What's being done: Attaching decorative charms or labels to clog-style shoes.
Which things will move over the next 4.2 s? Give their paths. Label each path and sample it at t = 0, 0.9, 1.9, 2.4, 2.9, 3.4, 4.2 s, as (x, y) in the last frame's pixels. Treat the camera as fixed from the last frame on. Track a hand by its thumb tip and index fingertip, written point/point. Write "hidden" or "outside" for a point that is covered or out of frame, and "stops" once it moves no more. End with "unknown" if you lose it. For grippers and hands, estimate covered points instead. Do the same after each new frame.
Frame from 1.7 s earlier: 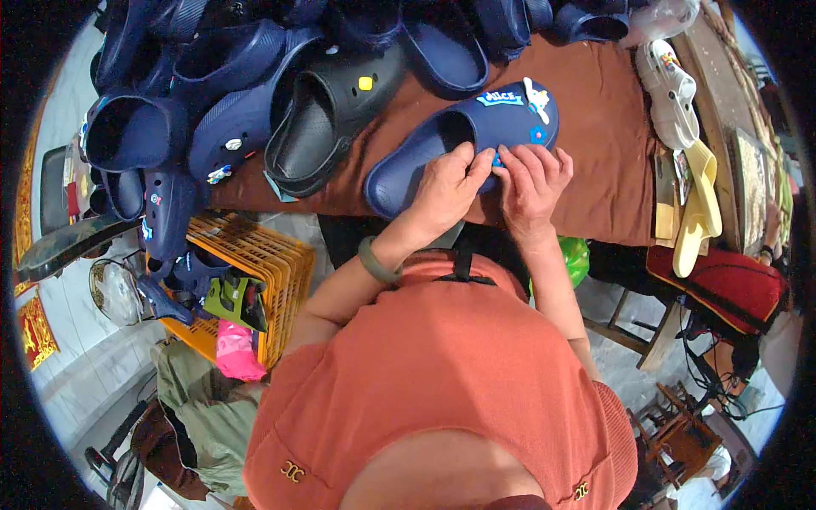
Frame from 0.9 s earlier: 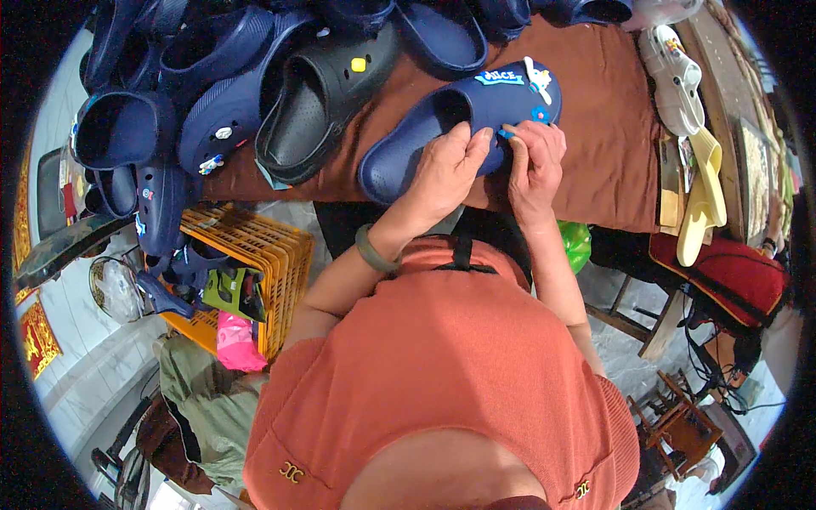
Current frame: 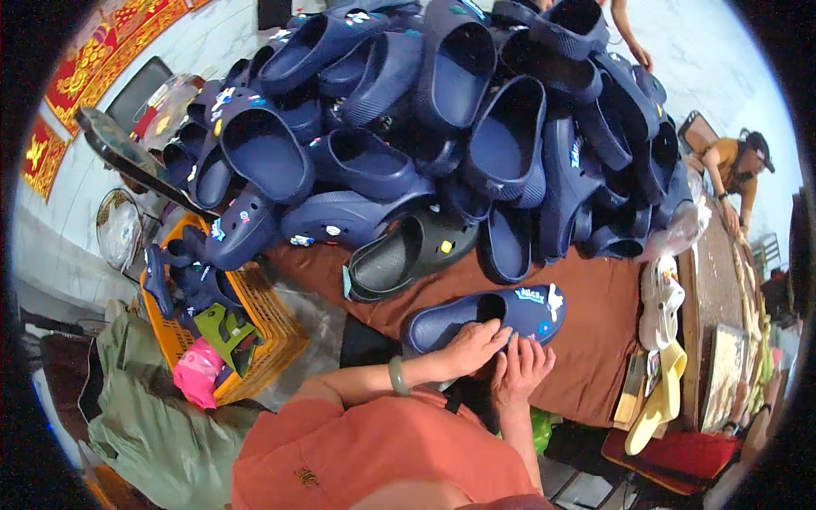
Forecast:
navy clog with lettered label: (487, 316) (498, 316) (360, 17) outside outside hidden hidden
navy clog with cartoon charms: (565, 28) (565, 28) (565, 28) (565, 28) (564, 17) (575, 285) (493, 323)
large white bunny charm: hidden hidden hidden hidden hidden (622, 259) (547, 330)
small light blue charm: (515, 335) (505, 317) hidden hidden hidden hidden hidden
left hand: (510, 330)/(494, 336) (507, 329)/(509, 318) (393, 28)/(367, 19) (426, 28)/(425, 36) (544, 31)/(544, 19) (508, 267)/(525, 238) (508, 338)/(508, 330)
right hand: (503, 352)/(516, 336) (570, 343)/(576, 332) (541, 337)/(552, 326) (534, 344)/(545, 332) (526, 343)/(540, 331) (576, 352)/(571, 336) (539, 349)/(550, 313)

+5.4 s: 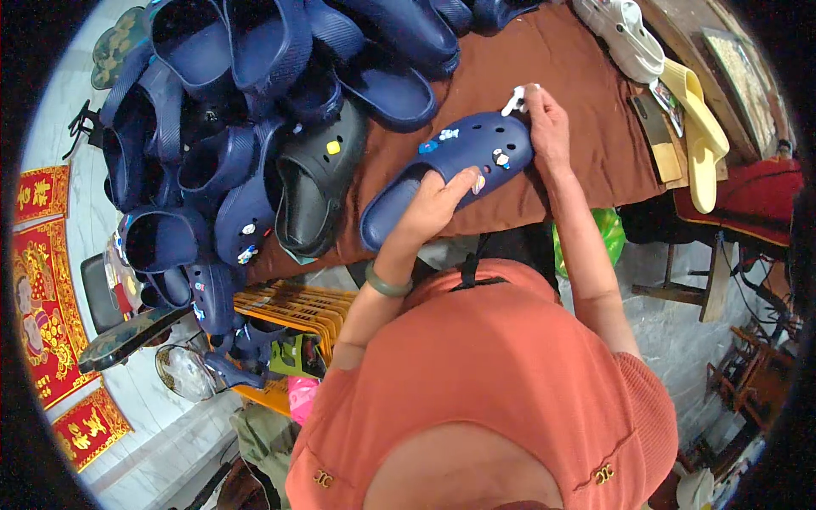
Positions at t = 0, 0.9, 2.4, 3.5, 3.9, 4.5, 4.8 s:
navy clog with cartoon charms: (449, 172) (440, 174) (446, 184) (443, 192) (450, 187) (458, 184) (461, 184)
left hand: (475, 170)/(484, 159) (473, 171)/(483, 156) (497, 199)/(495, 173) (490, 198)/(481, 199) (488, 200)/(487, 196) (484, 211)/(481, 197) (481, 210)/(478, 190)
right hand: (528, 88)/(513, 94) (497, 161)/(486, 144) (487, 138)/(471, 107) (454, 140)/(452, 142) (456, 157)/(450, 151) (449, 164)/(454, 153) (444, 169)/(450, 155)

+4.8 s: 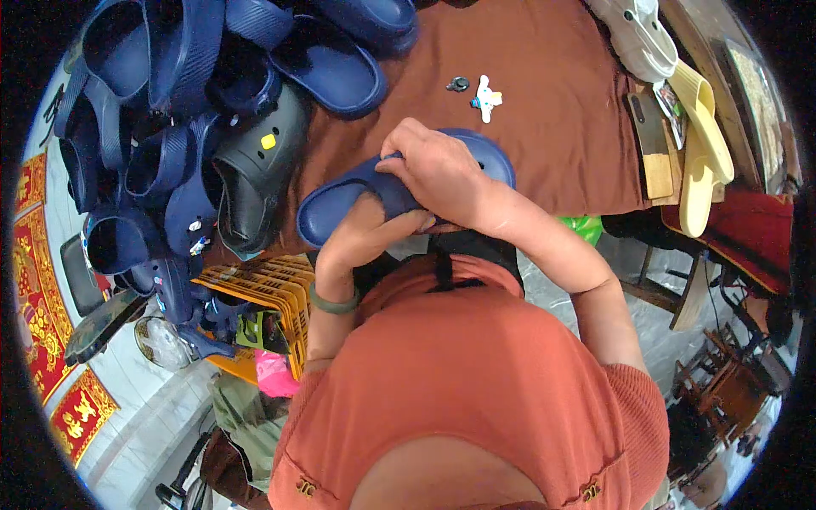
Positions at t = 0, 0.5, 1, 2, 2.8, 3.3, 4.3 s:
navy clog with cartoon charms: (402, 187) (408, 181) (415, 180) (400, 131) (397, 153) (406, 156) (389, 149)
left hand: (423, 218)/(425, 190) (420, 216)/(422, 192) (425, 215)/(426, 205) (380, 116)/(388, 118) (387, 133)/(393, 144) (394, 151)/(407, 143) (417, 195)/(389, 192)
right hand: (383, 170)/(392, 153) (455, 94)/(459, 81) (486, 54)/(485, 43) (361, 141)/(371, 135) (394, 145)/(405, 140) (468, 63)/(478, 58) (478, 87)/(479, 89)

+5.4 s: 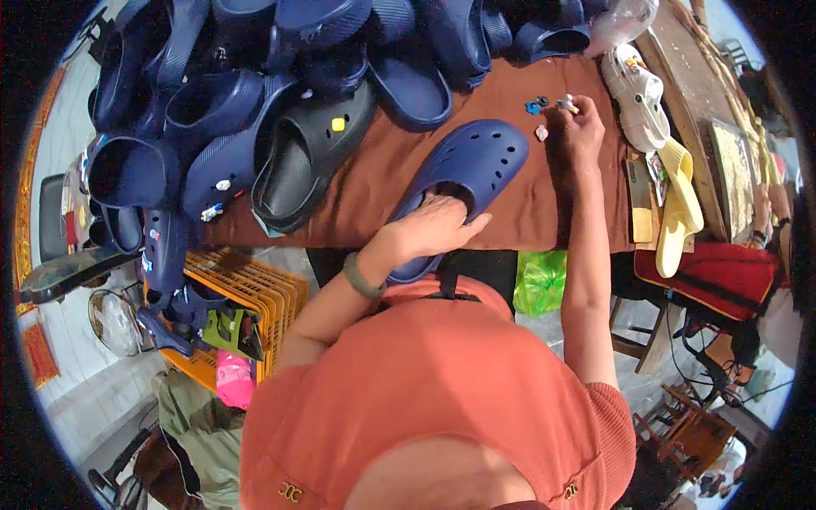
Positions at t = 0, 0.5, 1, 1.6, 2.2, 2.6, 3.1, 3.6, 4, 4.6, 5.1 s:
large white bunny charm: (567, 106) (528, 146) (521, 120) (503, 128) (512, 117) (491, 134) (485, 134) (494, 136) stops
round pink charm: (541, 133) (541, 133) (541, 133) (541, 133) (541, 133) (541, 133) (541, 133) (541, 133) (529, 146) (502, 175) (495, 177)
left hand: (484, 218)/(450, 222) (486, 223)/(457, 214) (491, 218)/(466, 202) (487, 219)/(454, 218) (488, 217)/(462, 211) (487, 224)/(460, 222) (486, 218)/(459, 221) (484, 221)/(453, 215) (484, 218)/(450, 229) (482, 219)/(460, 217) (482, 221)/(459, 221)
right hand: (554, 106)/(567, 97) (522, 149)/(523, 133) (520, 131)/(530, 106) (506, 132)/(505, 114) (520, 120)/(515, 116) (510, 146)/(501, 127) (499, 151)/(495, 132) (555, 134)/(556, 126) (540, 141)/(543, 129) (505, 177)/(505, 172) (500, 178)/(503, 170)

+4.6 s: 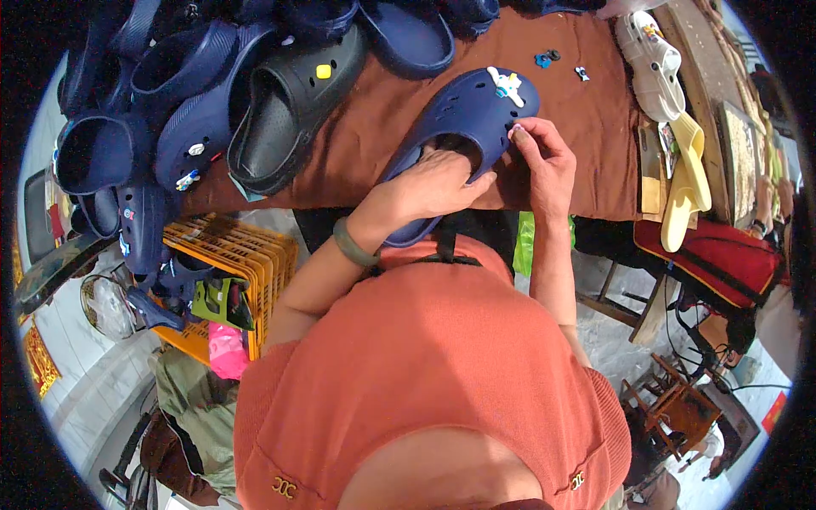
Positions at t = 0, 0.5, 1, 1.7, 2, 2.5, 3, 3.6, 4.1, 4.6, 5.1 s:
navy clog with cartoon charms: (459, 143) (459, 143) (454, 142) (456, 144) (459, 143) (456, 150) (450, 156) (448, 156) (437, 159) (439, 164) (436, 167)
blue flower charm: (542, 60) (542, 60) (542, 60) (542, 60) (542, 60) (542, 60) (532, 70) (516, 86) (478, 120) (502, 113) (468, 146)
small white and blue figure charm: (581, 73) (581, 73) (581, 73) (581, 73) (584, 75) (563, 89) hidden hidden (547, 74) stops
round pink charm: (514, 130) (507, 131) (506, 129) (508, 183) stops
left hand: (488, 176)/(462, 173) (488, 178)/(461, 177) (493, 183)/(459, 176) (487, 185)/(453, 187) (488, 176)/(455, 181) (477, 203)/(465, 172) (500, 169)/(511, 145) (499, 188)/(514, 162) (492, 184)/(507, 159) (494, 182)/(502, 169) (498, 200)/(504, 159)
right hand: (516, 132)/(516, 126) (510, 133)/(514, 124) (507, 132)/(532, 127) (526, 109)/(538, 114) (578, 74)/(581, 62) (567, 91)/(569, 85) (545, 66)/(546, 52) (512, 94)/(520, 82) (490, 129)/(490, 114) (516, 126)/(516, 114) (489, 153)/(488, 139)

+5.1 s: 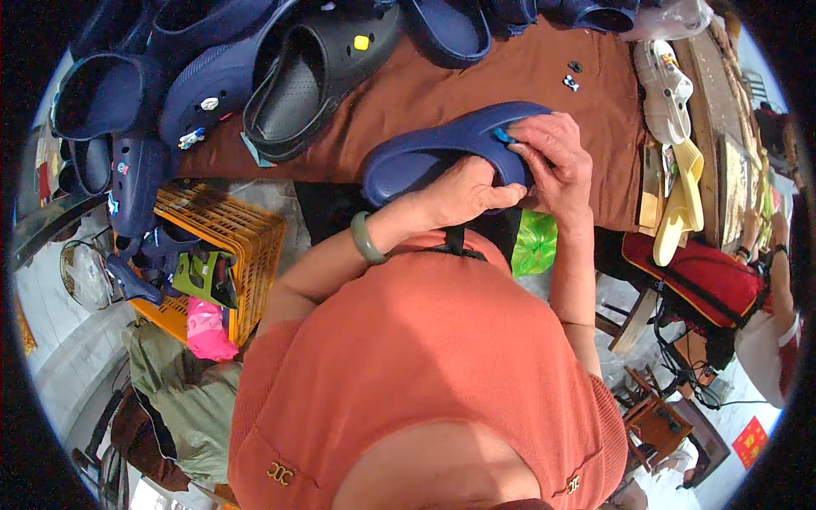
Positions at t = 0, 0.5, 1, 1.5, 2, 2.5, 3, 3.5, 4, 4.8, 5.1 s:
navy clog with cartoon charms: (459, 153) (468, 146) (479, 153) (485, 148) (481, 150) (480, 154) (480, 154) (479, 141) (483, 131) (471, 137) (470, 139)
small white and blue figure charm: (570, 83) (570, 83) (570, 83) (564, 100) (556, 124) (523, 118) (520, 132) (511, 103) stops
round pink charm: (551, 174) (551, 174) (551, 174) (551, 174) (551, 174) (551, 174) (551, 174) (551, 174) (557, 147) hidden hidden
left hand: (517, 193)/(525, 155) (520, 187)/(515, 162) (518, 192)/(524, 166) (519, 183)/(523, 159) (517, 190)/(526, 158) (522, 196)/(529, 156) (518, 192)/(527, 170) (509, 155)/(519, 145) (506, 128)/(513, 141) (517, 141)/(511, 145) (533, 164)/(515, 166)
right hand: (516, 146)/(518, 132) (509, 156)/(507, 137) (582, 90)/(586, 81) (572, 83)/(577, 81) (555, 129)/(552, 121) (524, 138)/(526, 115) (518, 143)/(486, 109) (528, 92)/(532, 69) (527, 155)/(535, 139) (536, 160)/(545, 160) (536, 162)/(546, 163)

